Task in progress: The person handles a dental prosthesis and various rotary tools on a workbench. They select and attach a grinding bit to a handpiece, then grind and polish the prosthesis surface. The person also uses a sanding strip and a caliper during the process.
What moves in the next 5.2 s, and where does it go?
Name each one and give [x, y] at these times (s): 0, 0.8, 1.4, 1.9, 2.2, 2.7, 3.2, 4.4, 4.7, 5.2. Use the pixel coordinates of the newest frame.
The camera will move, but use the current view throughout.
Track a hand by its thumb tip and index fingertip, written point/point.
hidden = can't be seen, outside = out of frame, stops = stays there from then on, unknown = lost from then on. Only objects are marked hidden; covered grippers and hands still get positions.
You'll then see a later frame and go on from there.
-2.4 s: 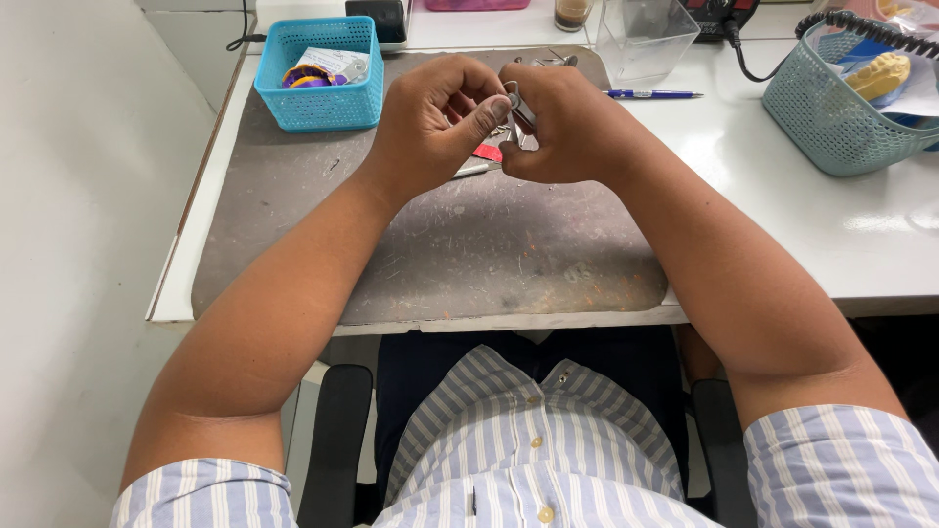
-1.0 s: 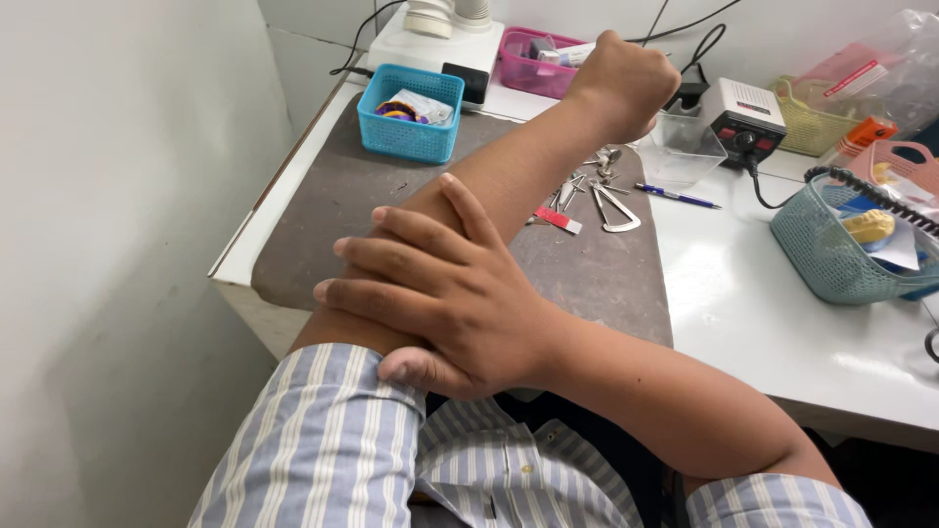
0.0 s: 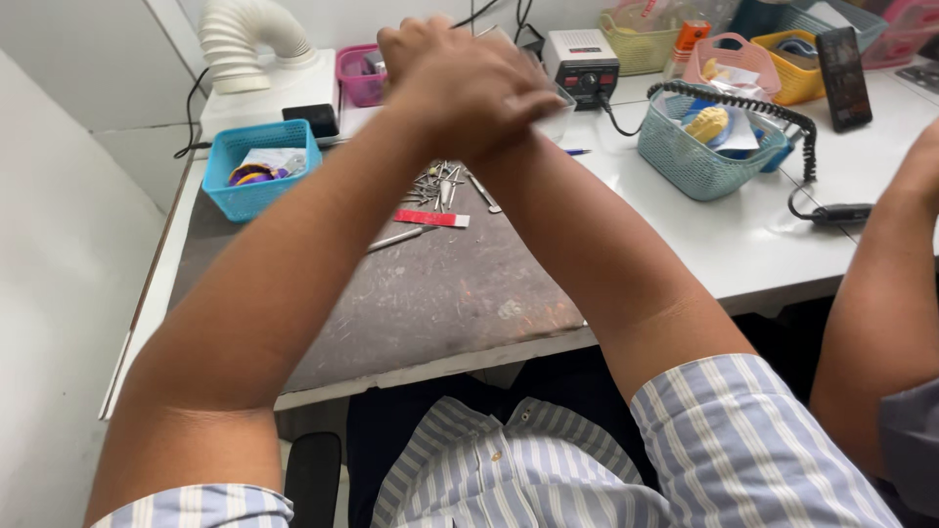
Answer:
left hand: [606, 136]/[558, 152] [623, 261]/[623, 188] [409, 97]/[417, 106] [416, 127]/[451, 108] [414, 118]/[439, 99] [426, 124]/[430, 103] [422, 120]/[423, 101] [428, 138]/[428, 117] [427, 139]/[426, 116] [433, 185]/[434, 169]
right hand: [365, 58]/[359, 24] [382, 118]/[377, 96] [398, 174]/[393, 160] [419, 148]/[401, 148] [431, 110]/[416, 107] [419, 127]/[416, 128] [414, 155]/[413, 144] [418, 168]/[409, 154] [447, 148]/[448, 140] [478, 204]/[507, 188]

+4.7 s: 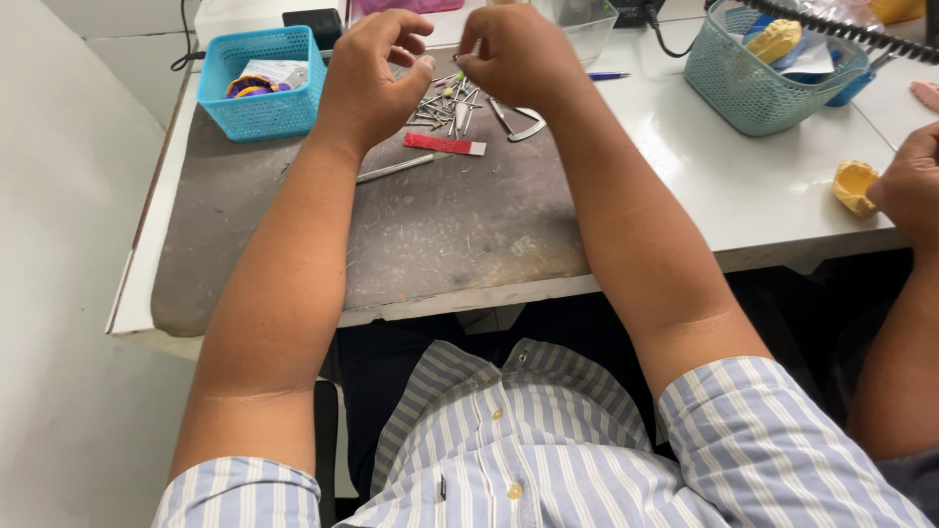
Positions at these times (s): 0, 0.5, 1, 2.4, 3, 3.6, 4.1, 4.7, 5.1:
metal dental caliper: [518, 123] [512, 130] [523, 124] [508, 133] [509, 132] [474, 36] [488, 33] [512, 127] [509, 127]
left hand: [441, 45]/[441, 16] [447, 106]/[450, 86] [430, 140]/[440, 125] [432, 148]/[440, 129] [433, 140]/[437, 125] [426, 171]/[423, 154] [426, 164]/[424, 154] [426, 166]/[424, 158] [448, 147]/[437, 131]
right hand: [465, 63]/[468, 54] [499, 134]/[532, 117] [504, 124]/[526, 117] [485, 127]/[503, 116] [490, 129]/[500, 112] [475, 71]/[488, 58] [474, 67]/[485, 48] [474, 92]/[483, 83] [452, 70]/[461, 69]

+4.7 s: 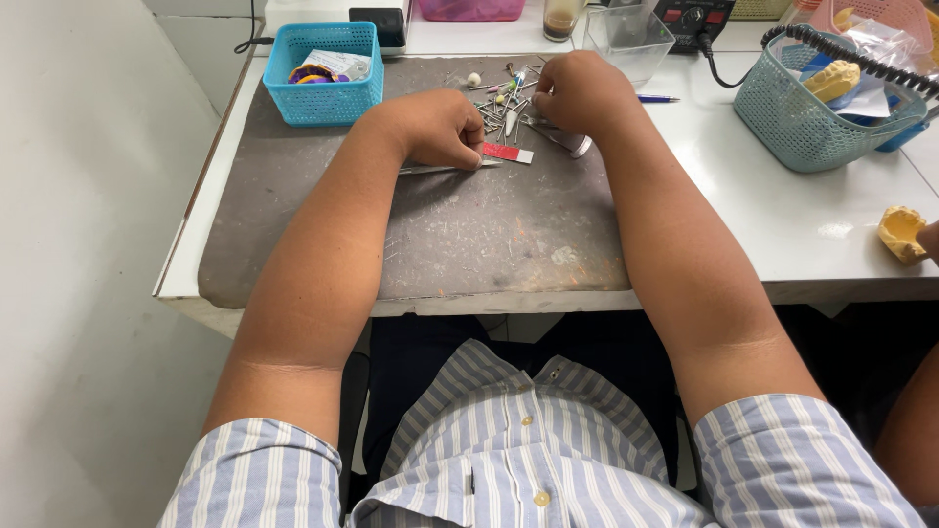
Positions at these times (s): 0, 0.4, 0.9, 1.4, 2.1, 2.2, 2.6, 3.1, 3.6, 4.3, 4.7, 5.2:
white cone polishing bit: [511, 122] [511, 122] [511, 122] [511, 122] [511, 122] [511, 122] [511, 122] [511, 122] [511, 122] [511, 122] [524, 140] [528, 144]
left hand: [478, 167]/[476, 159] [504, 150]/[494, 134] [512, 57]/[501, 45] [503, 38]/[494, 30] [493, 56]/[484, 44] [495, 36]/[490, 22] [484, 113]/[472, 106] [470, 137]/[466, 117] [470, 140]/[470, 123] [462, 121]/[464, 107] stops
right hand: [530, 101]/[538, 93] [513, 77]/[522, 78] [505, 54]/[508, 54] [508, 49]/[511, 44] unknown

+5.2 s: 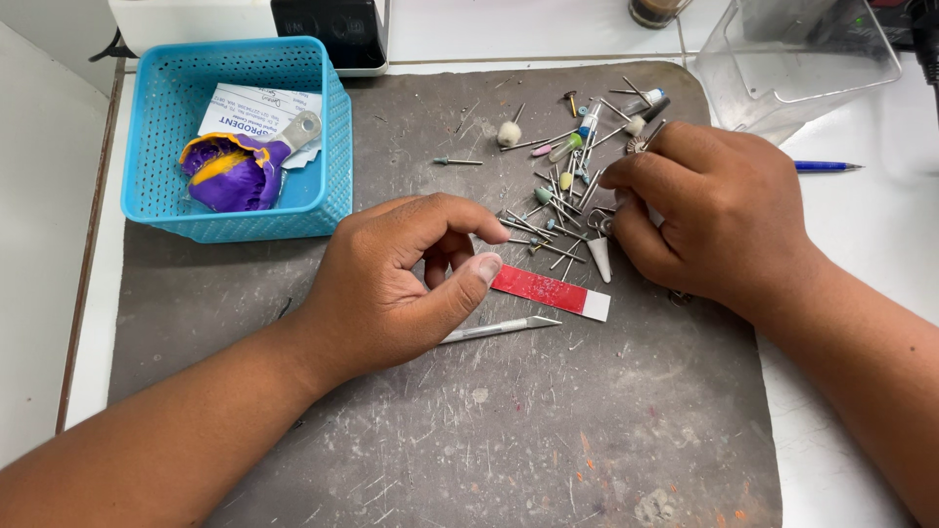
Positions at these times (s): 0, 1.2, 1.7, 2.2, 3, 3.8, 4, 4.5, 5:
left hand: [494, 268]/[494, 238] [488, 265]/[484, 237] [487, 266]/[485, 245] [488, 270]/[486, 248] [486, 269]/[487, 248] [503, 323]/[515, 297] [498, 321]/[513, 297] [491, 315]/[506, 290] [488, 319]/[508, 298]
right hand: [624, 198]/[615, 186] [699, 126]/[673, 113] [723, 121]/[695, 103] [771, 99]/[759, 69] [744, 113]/[703, 123] [724, 124]/[700, 117] [734, 116]/[721, 115] [727, 122]/[706, 121] [725, 112]/[710, 105]

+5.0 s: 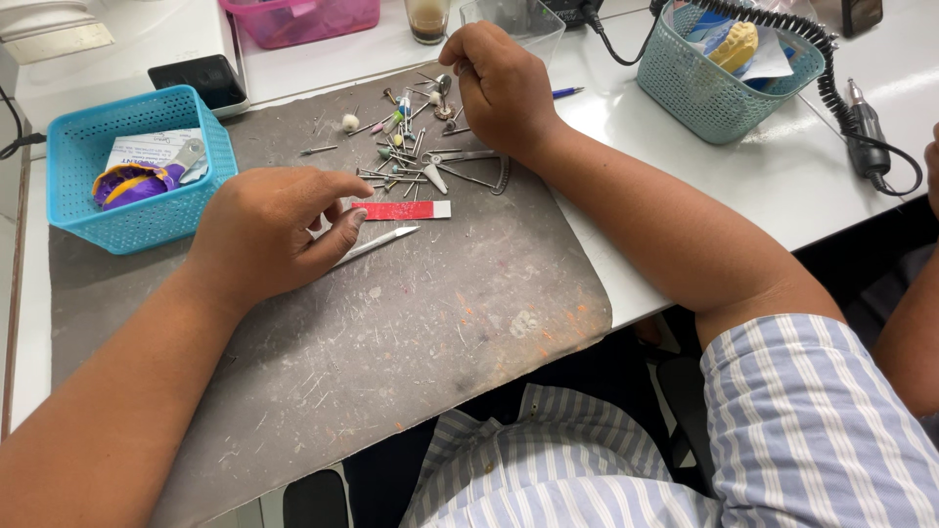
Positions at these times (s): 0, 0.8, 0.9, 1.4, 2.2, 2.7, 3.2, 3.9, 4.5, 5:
brown bristle polishing wheel: [443, 111] [443, 111] [443, 111] [443, 111] [434, 103] [414, 209] [393, 199] [419, 221] [410, 222] [405, 223]
left hand: [357, 219]/[361, 194] [350, 213]/[356, 188] [350, 212]/[355, 187] [353, 218]/[356, 192] [378, 236]/[374, 189] [388, 206]/[377, 163] [383, 205]/[385, 178] [393, 226]/[377, 165] [397, 225]/[382, 183] [394, 226]/[378, 174]
right hand: [468, 63]/[454, 59] [453, 79]/[439, 73] [452, 87]/[436, 77] [451, 84]/[431, 77] [444, 97]/[440, 86] [436, 200]/[431, 191] [421, 196]/[415, 177] [431, 213]/[416, 200] [442, 217]/[421, 210] [438, 219]/[423, 223]

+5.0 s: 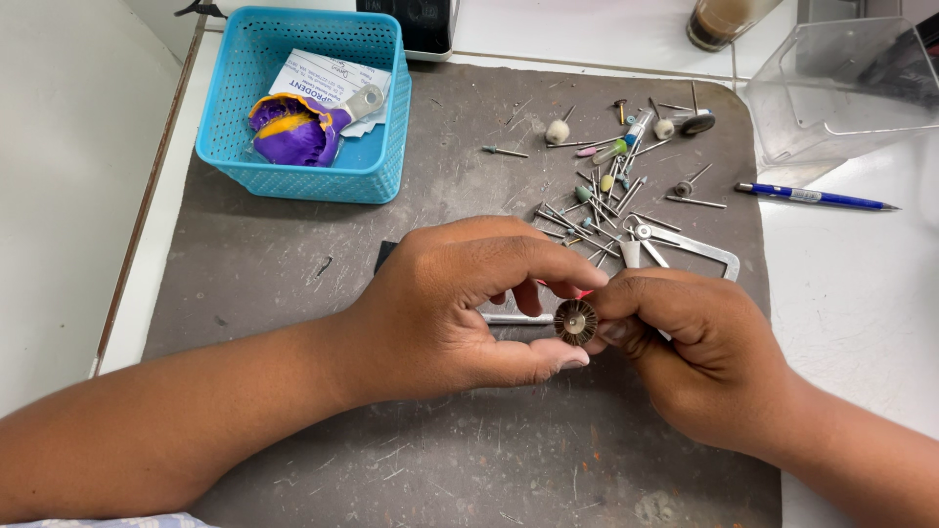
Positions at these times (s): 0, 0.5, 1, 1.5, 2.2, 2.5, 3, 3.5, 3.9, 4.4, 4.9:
brown bristle polishing wheel: [575, 321] [580, 311] [584, 312] [612, 277] [604, 303] [622, 296] [616, 338] [614, 344] [610, 330] [581, 309] [572, 289]
left hand: [574, 362]/[589, 286] [572, 340]/[588, 286] [572, 344]/[582, 287] [571, 346]/[572, 290] [571, 354]/[577, 285] [557, 321]/[546, 320] [565, 346]/[567, 342] [570, 350]/[577, 341] [569, 346]/[576, 337] [573, 371]/[589, 277] [569, 326]/[584, 271]
right hand: [616, 327]/[598, 334] [595, 328]/[601, 317] [600, 316]/[615, 307] [624, 290]/[626, 291] [612, 309]/[630, 296] [628, 312]/[633, 295] [619, 331]/[645, 316] [615, 340]/[638, 322] [616, 328]/[635, 314] [602, 316]/[614, 298] [604, 316]/[626, 292]

